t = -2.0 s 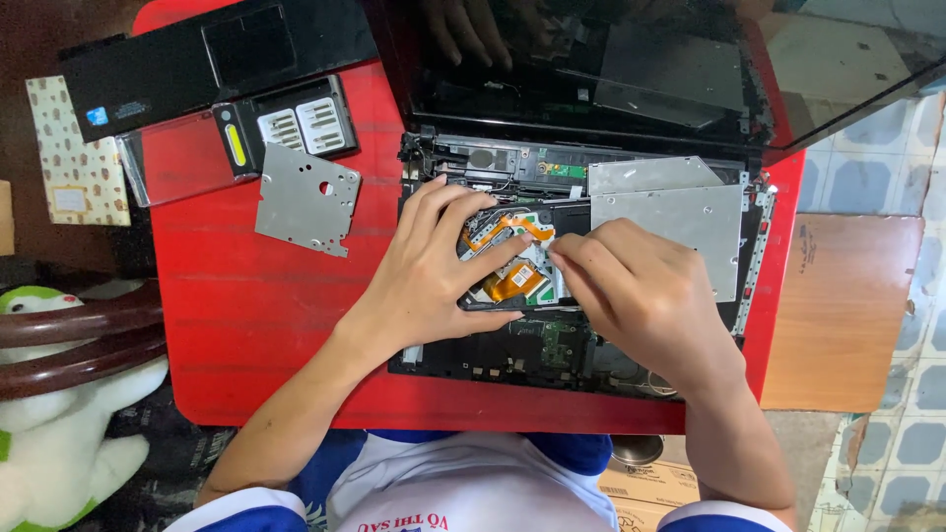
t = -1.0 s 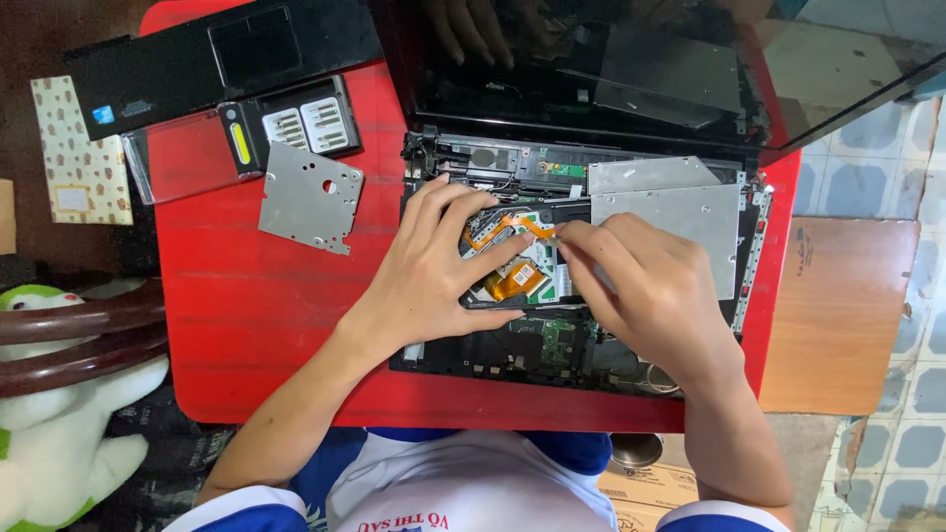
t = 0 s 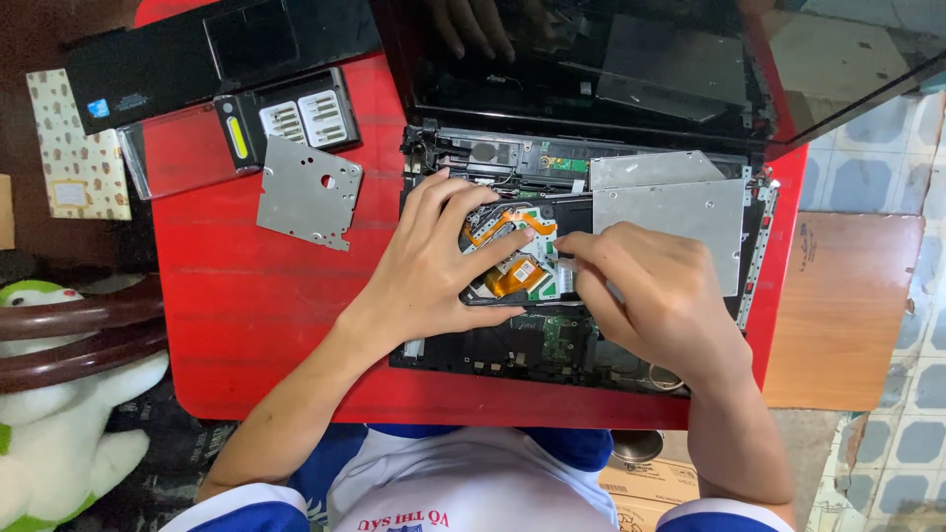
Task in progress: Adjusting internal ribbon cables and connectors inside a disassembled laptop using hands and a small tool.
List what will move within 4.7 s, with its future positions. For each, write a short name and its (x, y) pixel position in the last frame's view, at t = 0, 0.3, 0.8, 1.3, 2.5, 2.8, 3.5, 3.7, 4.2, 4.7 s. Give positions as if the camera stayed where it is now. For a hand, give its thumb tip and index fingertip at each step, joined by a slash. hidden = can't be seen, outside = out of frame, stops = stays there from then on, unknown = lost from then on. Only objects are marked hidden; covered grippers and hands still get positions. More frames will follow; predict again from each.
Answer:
opened optical drive with orange ribbon cables: (532, 254) (533, 255) (529, 256) (528, 258) (528, 255) (526, 247) (528, 239) stops
left hand: (528, 305)/(527, 232) (527, 303)/(527, 232) (525, 305)/(528, 231) (526, 308)/(513, 223) (527, 306)/(505, 228) (526, 298)/(502, 214) (523, 288)/(496, 211) (526, 288)/(495, 216) stops
right hand: (585, 251)/(568, 247) (571, 251)/(560, 243) (559, 261)/(548, 244) (553, 264)/(549, 253) (558, 263)/(552, 251) (571, 262)/(544, 241) (576, 254)/(564, 240) (574, 261)/(556, 252) (561, 269)/(550, 258) (564, 283)/(536, 260)

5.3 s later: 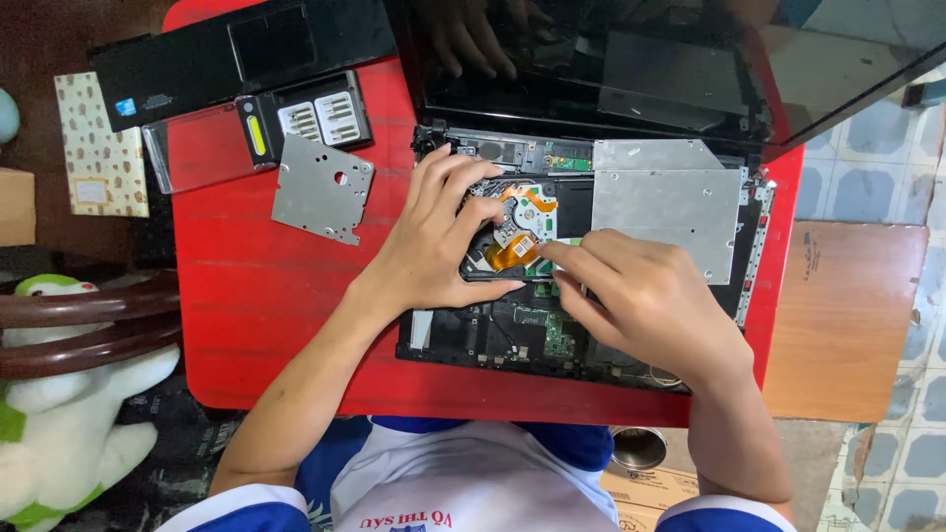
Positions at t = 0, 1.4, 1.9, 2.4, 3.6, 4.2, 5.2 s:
right hand: (561, 272)/(546, 254) (556, 273)/(544, 257) (536, 283)/(533, 259) (540, 281)/(533, 265) (542, 280)/(523, 253) (536, 283)/(512, 258) (525, 280)/(509, 266)

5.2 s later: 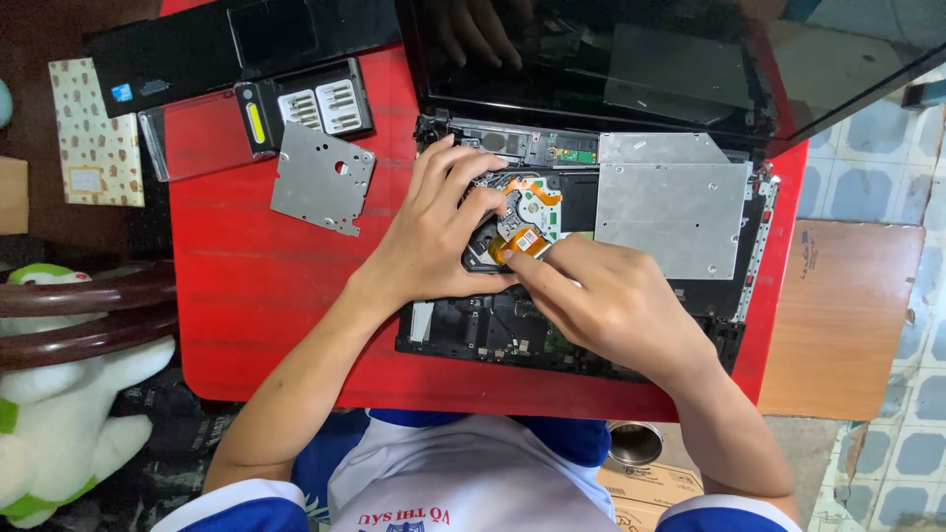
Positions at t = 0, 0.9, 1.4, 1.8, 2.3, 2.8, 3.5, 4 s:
right hand: (531, 273)/(515, 259) (522, 275)/(507, 253) (531, 270)/(502, 259) (539, 273)/(505, 251) (526, 267)/(504, 242) (614, 265)/(590, 263) (526, 265)/(520, 256) (531, 272)/(504, 250)

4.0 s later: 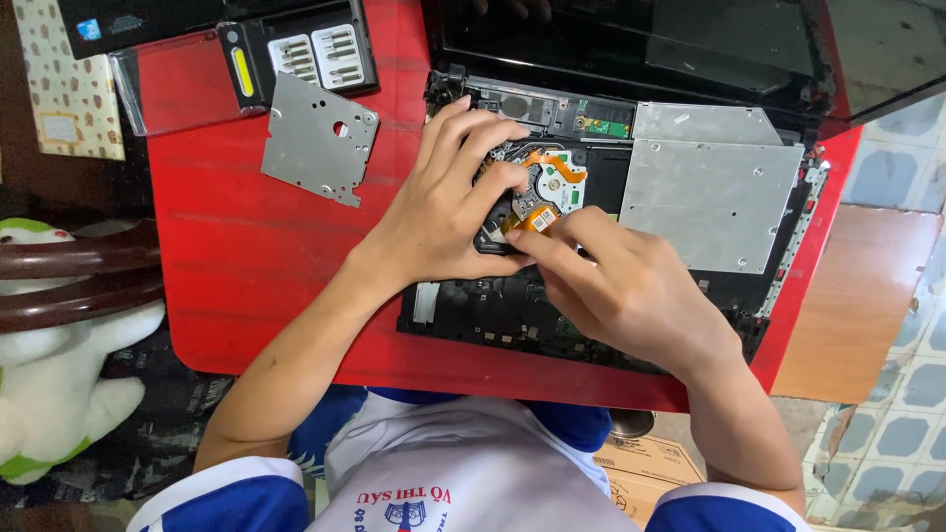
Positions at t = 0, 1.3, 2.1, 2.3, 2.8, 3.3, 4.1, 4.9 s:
right hand: (550, 259)/(523, 235) (540, 267)/(522, 247) (537, 259)/(511, 247) (543, 259)/(511, 244) (546, 259)/(521, 241) (549, 262)/(519, 249) (543, 263)/(514, 247) (592, 219)/(593, 189)

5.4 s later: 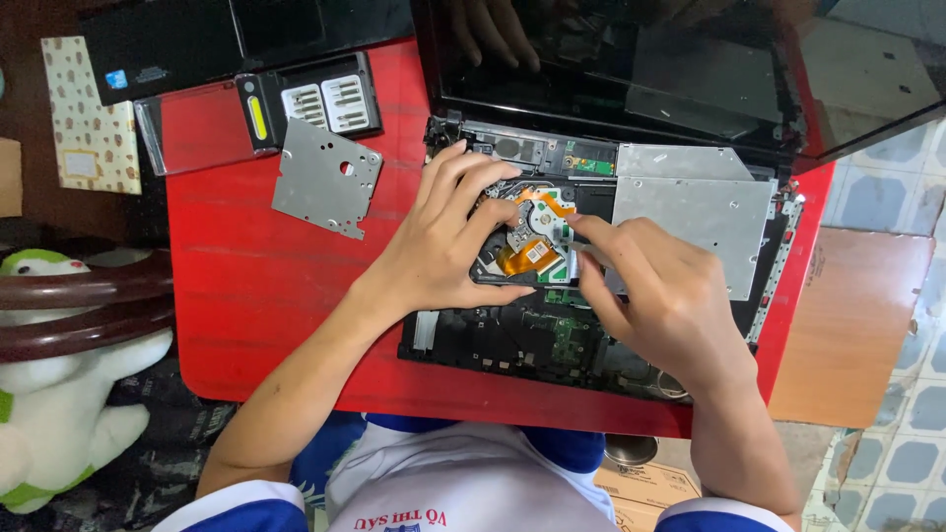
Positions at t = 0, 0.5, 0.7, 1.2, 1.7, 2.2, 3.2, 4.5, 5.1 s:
small silver screwdriver: (585, 248) (571, 240) (572, 246) (585, 239) (585, 228) (593, 239) (611, 234) (612, 229) (604, 220)
left hand: (538, 286)/(511, 219) (540, 285)/(510, 220) (539, 284)/(509, 219) (540, 284)/(508, 219) (540, 287)/(511, 218) (538, 292)/(507, 225) (537, 294)/(503, 231) stops
right hand: (586, 249)/(577, 223) (588, 245)/(571, 222) (580, 246)/(576, 224) (599, 240)/(590, 220) (582, 236)/(584, 209) (589, 241)/(585, 204) (596, 233)/(595, 199) (593, 221)/(586, 200) (591, 218)/(584, 196)

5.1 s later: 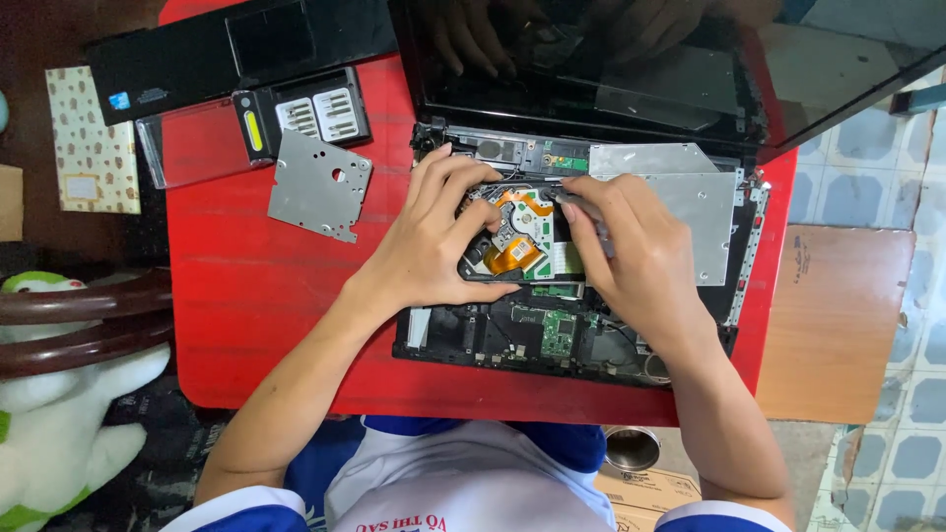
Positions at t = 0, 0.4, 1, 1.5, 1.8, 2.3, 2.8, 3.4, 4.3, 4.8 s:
small silver screwdriver: (581, 207) (578, 208) (577, 209) (578, 209) (577, 209) (578, 209) (582, 210) (579, 207) (580, 212) (543, 233)
right hand: (569, 205)/(561, 185) (567, 207)/(557, 194) (569, 208)/(556, 195) (566, 207)/(557, 191) (566, 209)/(556, 190) (568, 209)/(558, 191) (569, 208)/(559, 188) (574, 211)/(561, 185) (569, 209)/(557, 193) (540, 239)/(523, 219)

